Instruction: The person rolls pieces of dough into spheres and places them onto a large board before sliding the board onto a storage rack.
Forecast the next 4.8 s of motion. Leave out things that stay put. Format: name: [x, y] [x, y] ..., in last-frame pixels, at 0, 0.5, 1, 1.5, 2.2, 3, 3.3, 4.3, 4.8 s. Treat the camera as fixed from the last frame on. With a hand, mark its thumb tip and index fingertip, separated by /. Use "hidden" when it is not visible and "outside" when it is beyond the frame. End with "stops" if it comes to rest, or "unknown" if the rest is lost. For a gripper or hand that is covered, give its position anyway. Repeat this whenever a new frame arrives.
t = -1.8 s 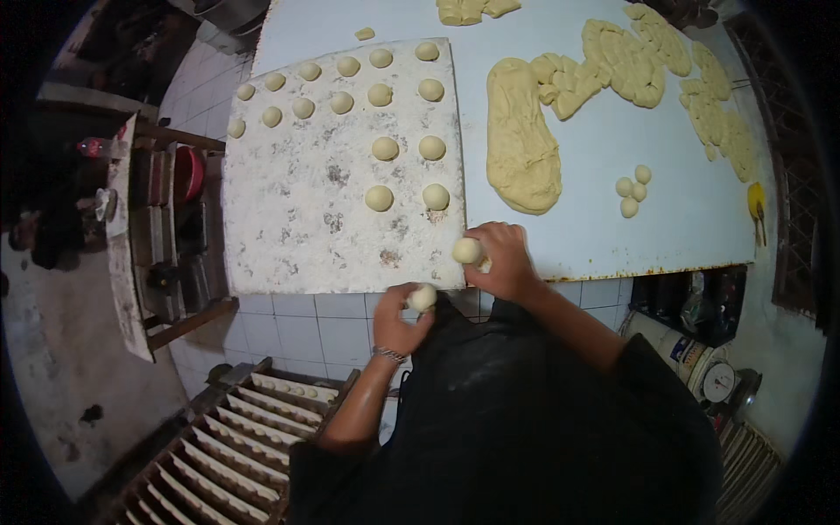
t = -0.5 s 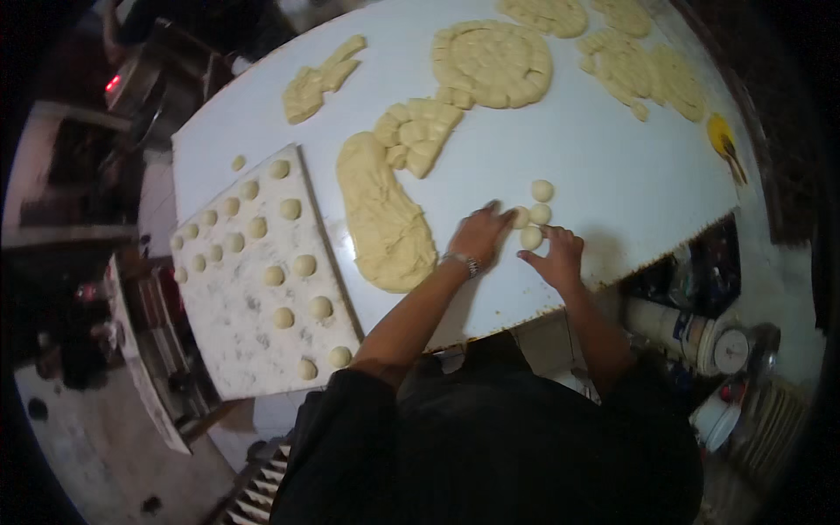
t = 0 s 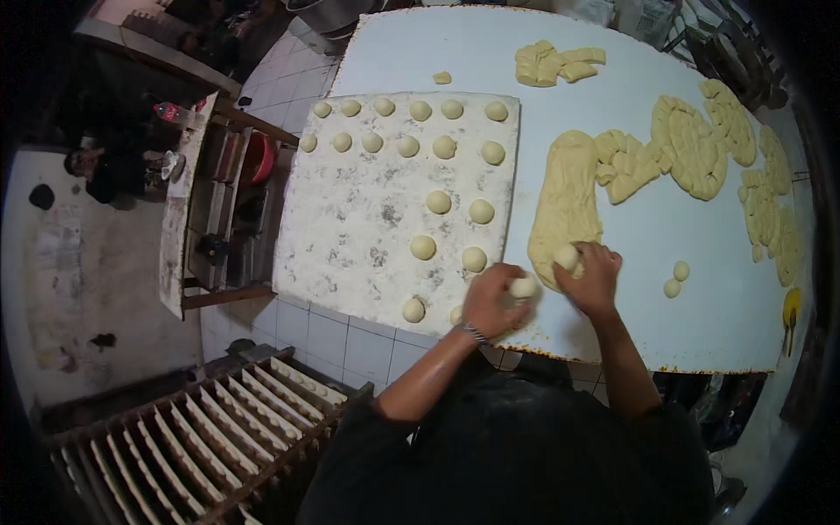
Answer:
dough ball: [522, 286] [358, 195] [363, 205] stops
dough ball: [567, 257] [385, 197] [391, 206] stops
dough ball: [681, 270] [681, 270] [681, 270] [560, 260] [334, 247] [360, 244] stops
dough ball: [672, 287] [672, 287] [672, 287] [633, 337] [377, 250] [391, 247] stops
small square dough piece: hidden hidden hidden hidden hidden hidden hidden [749, 232] [752, 255]
left hand: [523, 300]/[517, 273] [360, 203]/[353, 186] [477, 282]/[473, 252] [651, 276]/[658, 269] [350, 253]/[338, 228] [594, 374]/[608, 340] [690, 358]/[688, 355] [751, 226]/[741, 220] [704, 249]/[693, 244]
right hand: [556, 271]/[572, 252] [382, 226]/[403, 189] [635, 294]/[657, 305] [616, 340]/[631, 335] [378, 265]/[389, 240] [639, 364]/[599, 324] [673, 375]/[682, 361] [755, 241]/[763, 237] [741, 262]/[755, 255]

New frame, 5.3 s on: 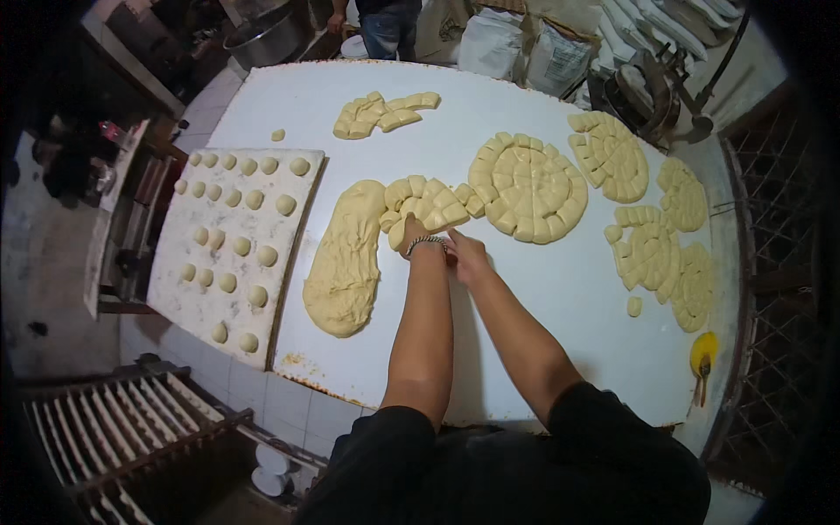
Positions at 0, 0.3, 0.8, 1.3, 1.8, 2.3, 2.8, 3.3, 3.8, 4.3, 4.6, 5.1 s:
dough piece: [415, 230] [411, 269] [428, 372] [422, 338] [419, 299] [407, 308] [426, 284] [394, 263] [399, 290] stops
dough piece: hidden hidden hidden [490, 331] [505, 274] [522, 294] [521, 271] [555, 255] [559, 282] [441, 315] stops
dough piece: hidden hidden [449, 242] [449, 242] [449, 242] [449, 242] [449, 242] [449, 242] [449, 242] [449, 242] [485, 281] [533, 325]
left hand: [396, 217]/[400, 232] [407, 279]/[389, 282] [420, 383]/[421, 367] [419, 367]/[416, 346] [444, 311]/[434, 306] [433, 311]/[422, 305] [438, 278]/[428, 278] [424, 264]/[415, 266] [418, 285]/[411, 282] [402, 296]/[398, 279] [418, 243]/[416, 222] [434, 233]/[433, 230]
right hand: [436, 234]/[434, 240] [423, 244]/[428, 243] [468, 347]/[460, 337] [491, 345]/[499, 308] [486, 283]/[494, 284] [499, 294]/[508, 291] [521, 263]/[528, 260] [544, 257]/[550, 256] [546, 286]/[549, 272] [447, 267]/[468, 254] [482, 291]/[486, 284] [526, 342]/[536, 328]

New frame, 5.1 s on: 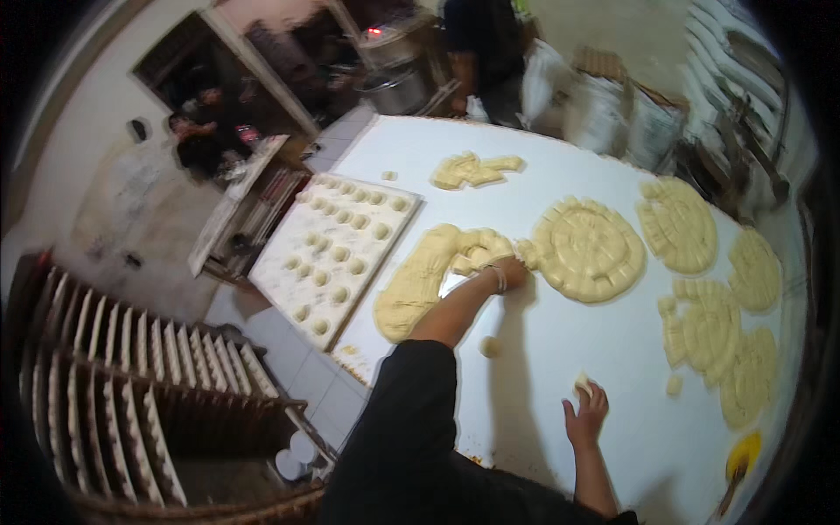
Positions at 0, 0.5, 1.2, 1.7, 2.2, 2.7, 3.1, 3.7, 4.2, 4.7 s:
dough piece: [583, 385] [609, 414] [619, 382] [631, 386] [632, 372] [509, 329] stops
dough piece: [520, 265] [591, 347] [516, 394] [464, 391] [447, 380] [440, 372] [460, 356] stops
dough piece: hidden hidden hidden [524, 266] [524, 266] [524, 266] [542, 280] [589, 383] [603, 367] [592, 367]
dough piece: hidden hidden hidden hidden hidden hidden [520, 254] [536, 383] [484, 417] [461, 398]
left hand: [521, 279]/[523, 277] [574, 360]/[576, 343] [543, 400]/[530, 396] [477, 387]/[468, 389] [451, 366]/[443, 366] [447, 375]/[442, 366] [515, 263]/[522, 244] [536, 388]/[529, 382] [502, 419]/[482, 423] [470, 389]/[460, 390]
right hand: [573, 401]/[586, 390] [591, 415]/[602, 404] [601, 386]/[614, 381] [616, 379]/[623, 378] [631, 364]/[636, 361] [518, 305]/[531, 301] [547, 294]/[553, 286] [575, 391]/[581, 385] [583, 369]/[591, 365] [588, 350]/[595, 350]

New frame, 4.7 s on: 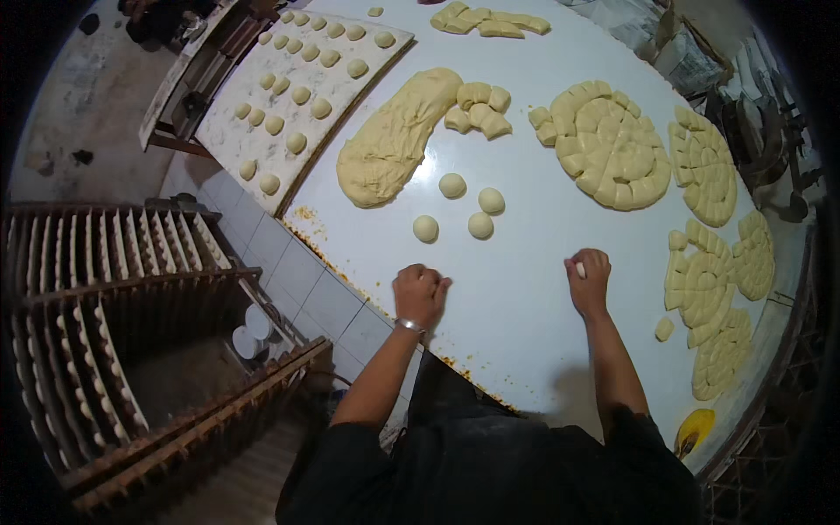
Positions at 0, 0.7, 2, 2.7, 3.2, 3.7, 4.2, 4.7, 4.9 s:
dough piece: [580, 269] [613, 269] [457, 242] stops
dough piece: [423, 282] [337, 253] [415, 305] [354, 247] [353, 269] [377, 257] [404, 242] stops
dough piece: hidden hidden [556, 336] [601, 284] [486, 280] [483, 270] stops
dough piece: hidden hidden hidden hidden hidden hidden [467, 266] [479, 341] [495, 348]
dough piece: hidden hidden [496, 121] [496, 121] [496, 121] [490, 119] [570, 356] [556, 347] [534, 333]
left hand: [435, 272]/[422, 271] [348, 241]/[338, 244] [427, 304]/[414, 290] [370, 241]/[356, 246] [368, 277]/[362, 265] [424, 200]/[419, 183] [464, 250]/[472, 241] [502, 349]/[493, 339] [503, 346]/[492, 341]
right hand: [579, 249]/[586, 250] [604, 271]/[612, 258] [541, 319]/[550, 313] [581, 277]/[591, 275] [479, 282]/[502, 271] [481, 139]/[493, 127] [561, 360]/[561, 360] [529, 354]/[538, 349] [527, 329]/[539, 325]

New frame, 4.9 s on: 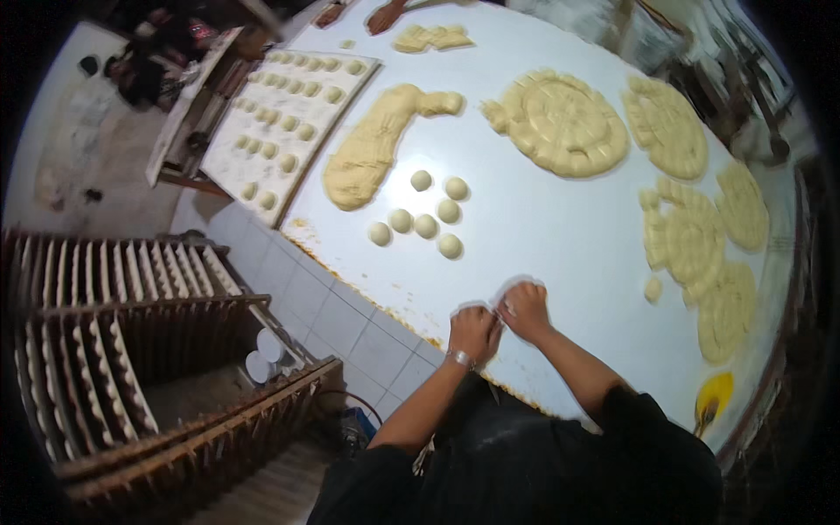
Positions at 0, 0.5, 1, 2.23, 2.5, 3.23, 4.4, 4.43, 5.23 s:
dough piece: [478, 324] [392, 285] [370, 282] [354, 236] stops
dough piece: [513, 304] [546, 241] [567, 250] [401, 259] stops
dough piece: hidden [416, 105] [416, 105] [418, 121] [398, 255] [522, 358] [463, 340] [466, 328] [396, 288]
dough piece: hidden hidden hidden hidden hidden [567, 366] [555, 344] [568, 335] [588, 286]
left hand: [483, 320]/[473, 317] [416, 277]/[405, 284] [384, 272]/[375, 274] [380, 246]/[373, 235] [433, 250]/[451, 254] [505, 331]/[505, 330] [485, 331]/[471, 323] [475, 318]/[460, 312] [418, 281]/[407, 278]
right hand: [504, 300]/[515, 295] [533, 246]/[540, 244] [550, 241]/[553, 237] [430, 144]/[437, 134] [432, 296]/[435, 276] [574, 325]/[550, 340] [531, 337]/[541, 333] [543, 325]/[554, 320] [576, 282]/[585, 280]

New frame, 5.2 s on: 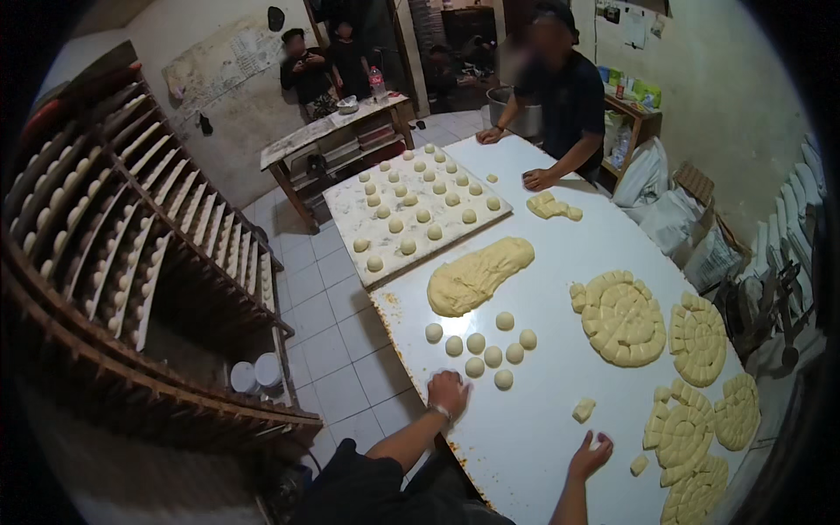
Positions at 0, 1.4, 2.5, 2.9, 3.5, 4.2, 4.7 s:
dough piece: [453, 386] [450, 394] [427, 360] stops
dough piece: [595, 446] [617, 462] [505, 377] stops
dough piece: [583, 409] [583, 409] [586, 411] [539, 443] [559, 410] [557, 424] [588, 440]
left hand: [465, 390]/[457, 384] [464, 392]/[456, 387] [423, 371]/[426, 350] [320, 431]/[312, 425] [321, 475]/[311, 471] [327, 412]/[324, 406] [315, 344]/[315, 340]
right hand: [586, 441]/[594, 441] [611, 448]/[618, 450] [574, 407]/[586, 402] [508, 444]/[525, 437] [540, 409]/[547, 411] [559, 413]/[565, 416] [580, 422]/[586, 422]

